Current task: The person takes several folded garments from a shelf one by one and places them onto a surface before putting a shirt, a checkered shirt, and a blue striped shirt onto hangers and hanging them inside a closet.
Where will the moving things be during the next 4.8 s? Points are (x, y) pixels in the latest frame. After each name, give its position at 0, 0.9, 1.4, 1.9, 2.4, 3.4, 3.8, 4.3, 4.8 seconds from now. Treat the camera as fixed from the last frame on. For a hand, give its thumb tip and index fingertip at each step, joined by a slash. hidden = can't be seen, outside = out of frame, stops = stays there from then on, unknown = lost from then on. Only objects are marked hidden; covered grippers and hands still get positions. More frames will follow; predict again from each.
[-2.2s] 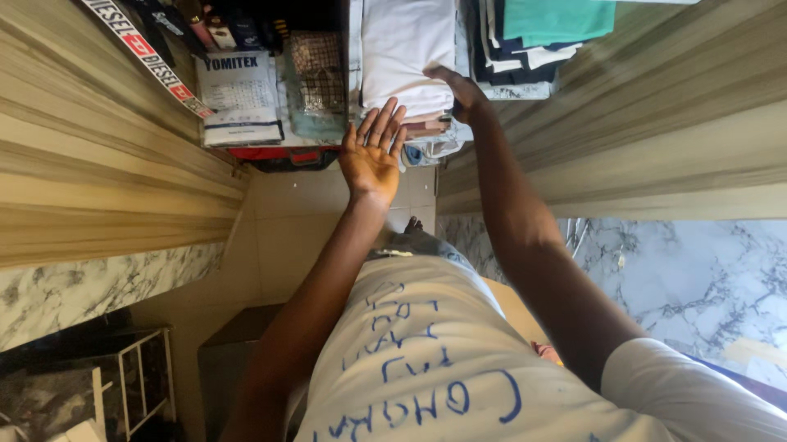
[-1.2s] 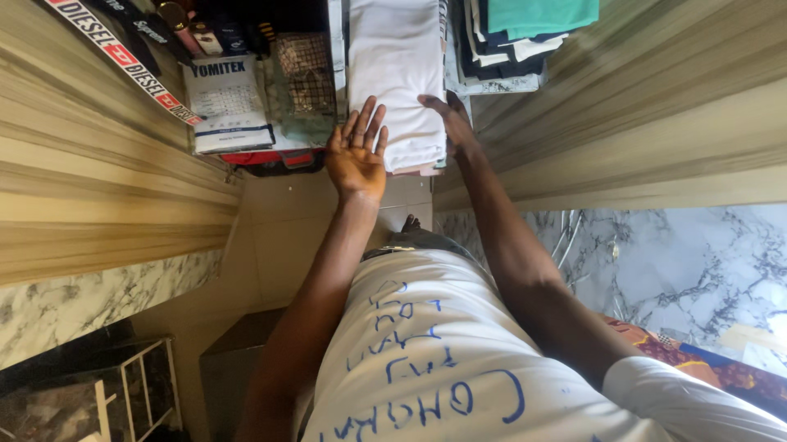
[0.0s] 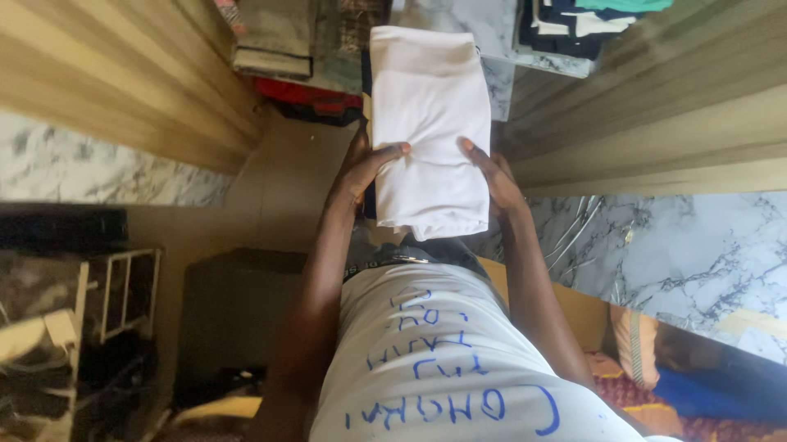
stack of folded clothes with white top: (429, 133) (361, 345) outside outside outside outside outside outside outside
left hand: (408, 150)/(390, 121) (371, 440)/(333, 409) outside outside outside outside outside outside outside
right hand: (469, 145)/(454, 148) (391, 380)/(362, 344) outside outside outside outside outside outside outside

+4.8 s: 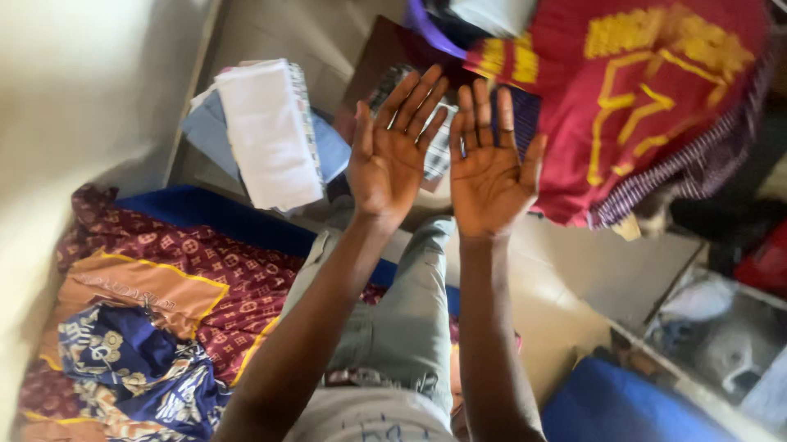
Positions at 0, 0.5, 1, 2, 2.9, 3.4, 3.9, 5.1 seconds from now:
left hand: (360, 105)/(417, 72) outside outside outside outside outside outside outside
right hand: (548, 136)/(506, 87) outside outside outside outside outside outside outside

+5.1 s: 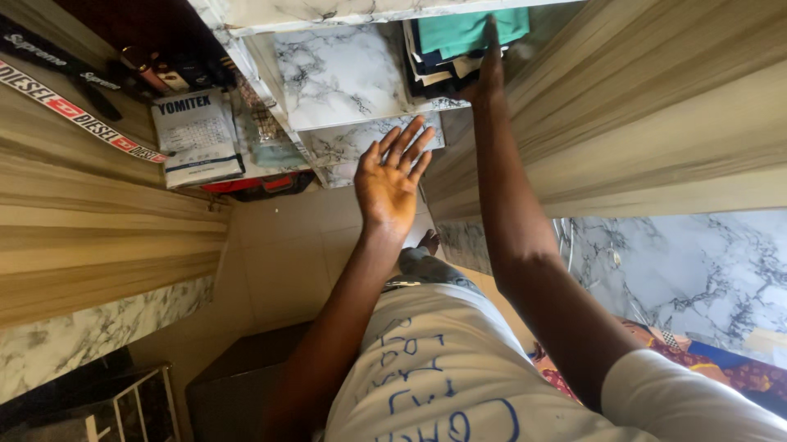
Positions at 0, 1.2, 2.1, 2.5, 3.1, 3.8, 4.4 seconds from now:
stack of folded clothes with mint green top: (467, 37) (450, 40) (448, 39) (454, 37) (449, 46) (444, 77) (460, 84)
left hand: (373, 143)/(398, 132) (356, 148)/(374, 135) (378, 125)/(394, 115) (377, 106)/(397, 99) (381, 82)/(422, 64) (377, 80)/(400, 70) (393, 95)/(401, 88)
right hand: (499, 24)/(465, 27) (486, 33)/(496, 39) (492, 14)/(473, 22) (500, 8)/(473, 8) (502, 26)/(482, 15) (514, 97)/(488, 118) (501, 56)/(494, 48)

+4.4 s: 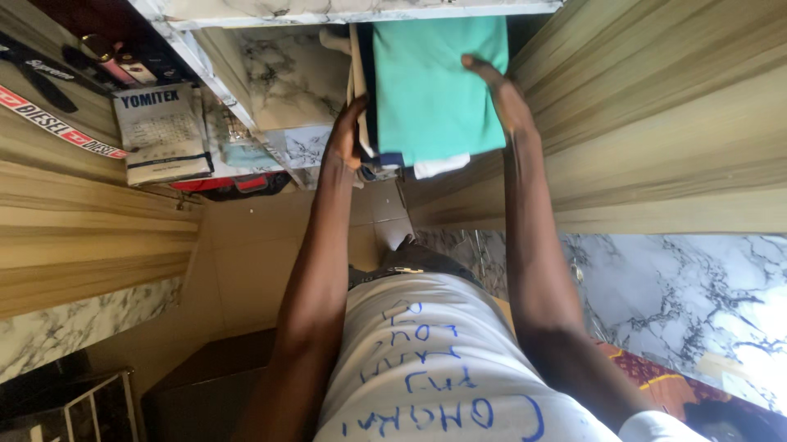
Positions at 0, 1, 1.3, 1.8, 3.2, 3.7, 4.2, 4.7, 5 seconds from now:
stack of folded clothes with mint green top: (434, 88) (380, 190) (378, 215) (381, 251) outside outside outside outside outside
left hand: (363, 96)/(373, 90) (346, 213)/(337, 202) (346, 242)/(325, 208) (356, 316)/(308, 274) outside outside outside outside outside
right hand: (469, 62)/(465, 53) (418, 191)/(428, 162) (430, 205)/(402, 192) (434, 231)/(400, 217) outside outside outside outside outside

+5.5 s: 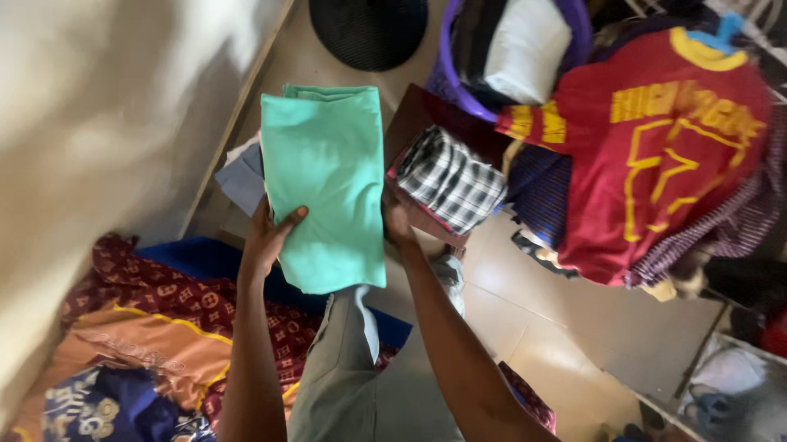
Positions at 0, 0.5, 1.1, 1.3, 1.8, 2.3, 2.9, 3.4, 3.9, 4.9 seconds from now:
stack of folded clothes with mint green top: (326, 187) (315, 199) (304, 197) stops
left hand: (304, 211)/(286, 189) (301, 216)/(269, 208) (474, 204)/(517, 191) (613, 233)/(660, 226) outside outside outside outside outside outside
right hand: (379, 196)/(382, 187) (368, 195)/(366, 182) (658, 251)/(610, 204) outside/(782, 271) outside outside outside outside outside outside

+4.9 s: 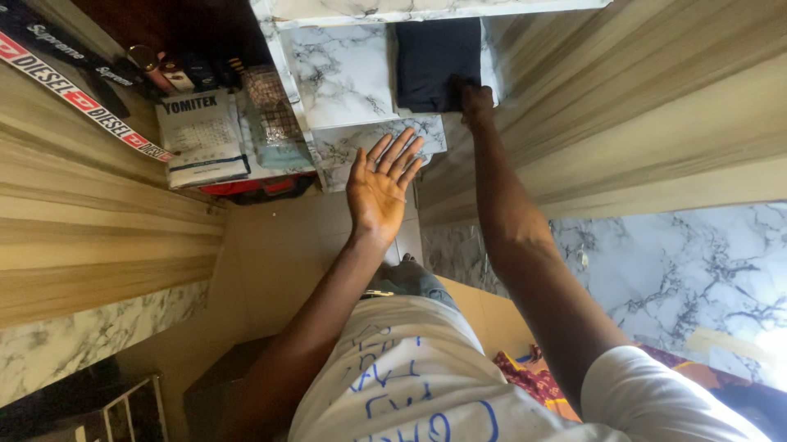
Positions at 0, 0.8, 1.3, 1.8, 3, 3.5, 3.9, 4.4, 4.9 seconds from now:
stack of folded clothes with black top: (438, 64) (432, 80) (455, 125) (447, 165) (417, 398) outside outside outside outside
left hand: (359, 148)/(393, 133) (359, 159)/(388, 144) (377, 160)/(405, 145) (376, 186)/(395, 178) (429, 431)/(368, 422) outside outside outside outside
right hand: (456, 73)/(470, 90) (450, 106)/(441, 108) (491, 143)/(484, 131) (490, 175)/(478, 161) (430, 371)/(401, 344) outside outside outside outside

